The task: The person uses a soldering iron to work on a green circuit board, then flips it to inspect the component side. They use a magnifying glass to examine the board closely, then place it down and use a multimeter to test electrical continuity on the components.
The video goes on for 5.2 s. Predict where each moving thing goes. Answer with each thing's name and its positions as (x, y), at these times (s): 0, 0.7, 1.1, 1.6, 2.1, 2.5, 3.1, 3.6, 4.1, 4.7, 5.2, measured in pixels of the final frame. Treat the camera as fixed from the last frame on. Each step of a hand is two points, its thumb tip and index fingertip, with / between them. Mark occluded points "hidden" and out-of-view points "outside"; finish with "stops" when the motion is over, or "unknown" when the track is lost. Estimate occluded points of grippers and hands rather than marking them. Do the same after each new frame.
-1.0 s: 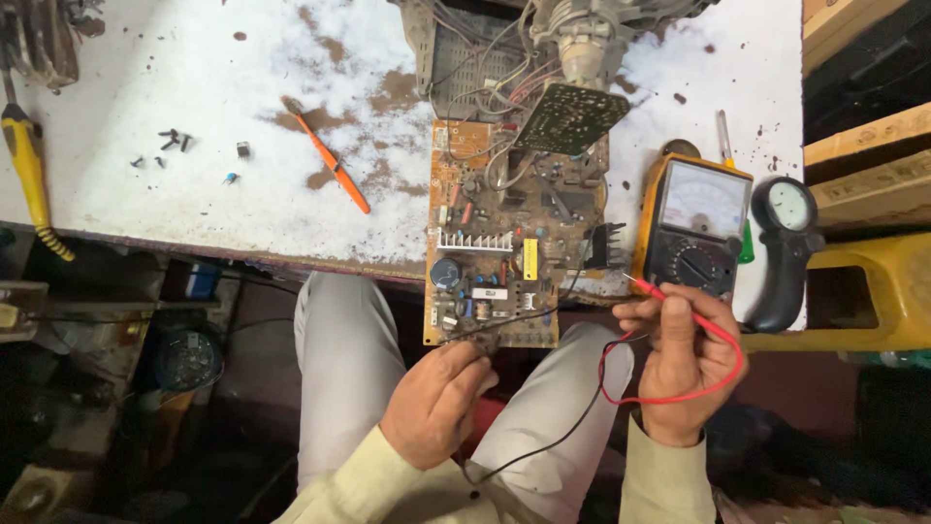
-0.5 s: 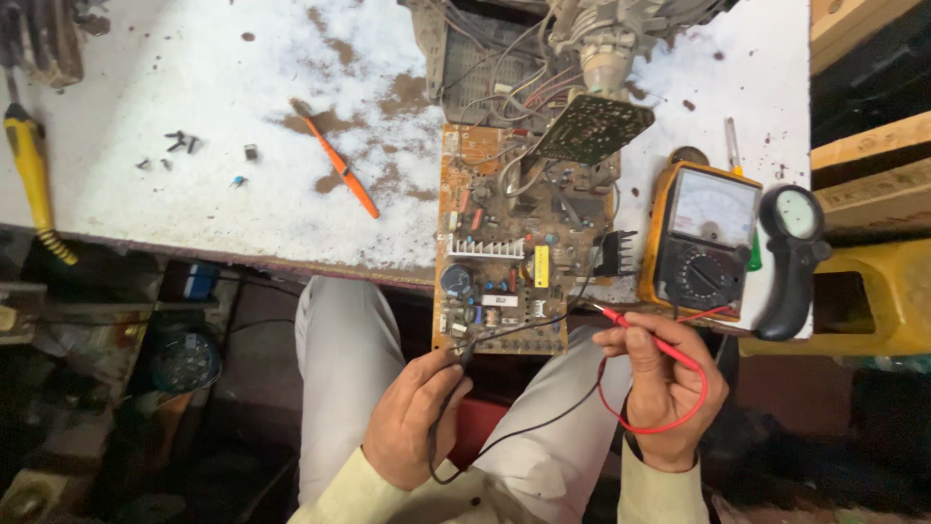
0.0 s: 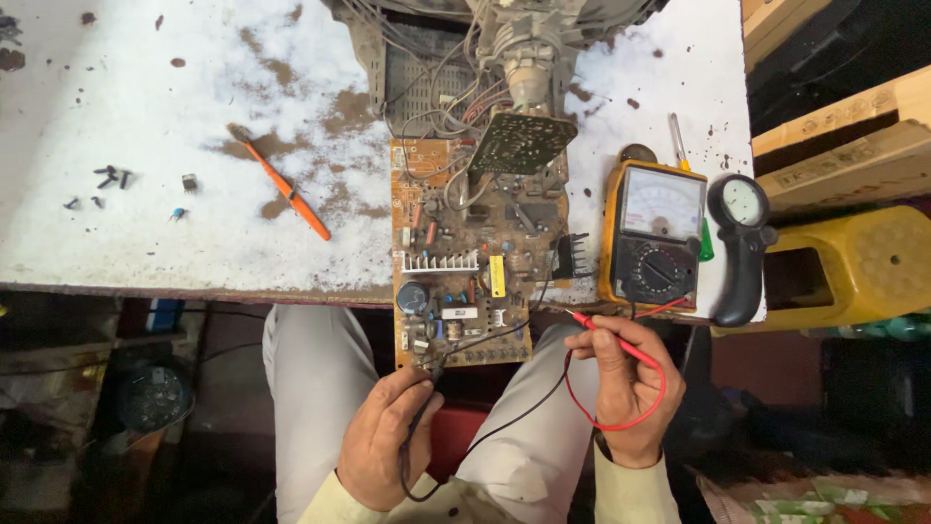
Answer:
red multimeter probe: (607, 336) (590, 349) (590, 360) (572, 385) (569, 385) (575, 389) (493, 399) (426, 383) (411, 383) (413, 378) (413, 374)
black multimeter probe: (428, 387) (441, 403) (446, 418) (445, 421) (426, 423) (420, 419) (358, 389) (377, 352) (385, 349) stops
left hand: (435, 397)/(421, 381) (455, 392)/(448, 377) (469, 400)/(466, 382) (454, 430)/(447, 411) (435, 432)/(422, 412) (428, 430)/(412, 412) (371, 392)/(365, 378) (401, 343)/(407, 329) (416, 336)/(417, 330) (416, 338)/(417, 336) (417, 338)/(415, 340)
right hand: (603, 334)/(599, 321) (582, 344)/(577, 330) (577, 355)/(572, 342) (565, 376)/(560, 371) (563, 377)/(555, 366) (570, 378)/(560, 373) (476, 392)/(487, 380) (411, 369)/(418, 361) (400, 371)/(407, 361) stops

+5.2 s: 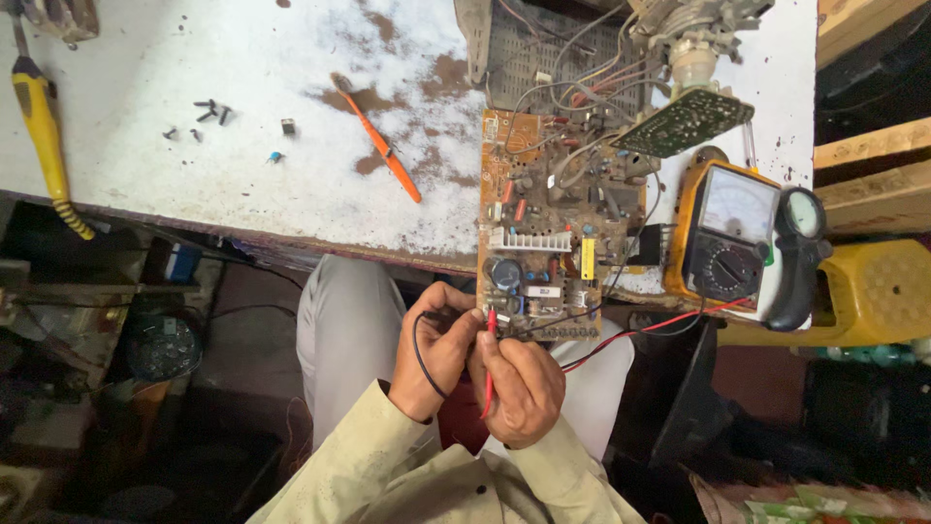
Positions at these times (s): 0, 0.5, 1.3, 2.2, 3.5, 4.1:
red multimeter probe: (490, 344) (544, 346) (546, 324) (549, 316) (585, 367) (550, 302)
black multimeter probe: (448, 316) (445, 309) (453, 294) (455, 293) hidden (459, 316)
left hand: (479, 311)/(477, 313) (461, 314)/(457, 299) (464, 301)/(470, 291) (460, 300)/(469, 291) (477, 430)/(482, 422) (477, 319)/(478, 298)
right hand: (479, 338)/(485, 328) (532, 340)/(542, 320) (531, 314)/(533, 306) (527, 299)/(530, 298) (576, 380)/(584, 359) (526, 298)/(533, 292)

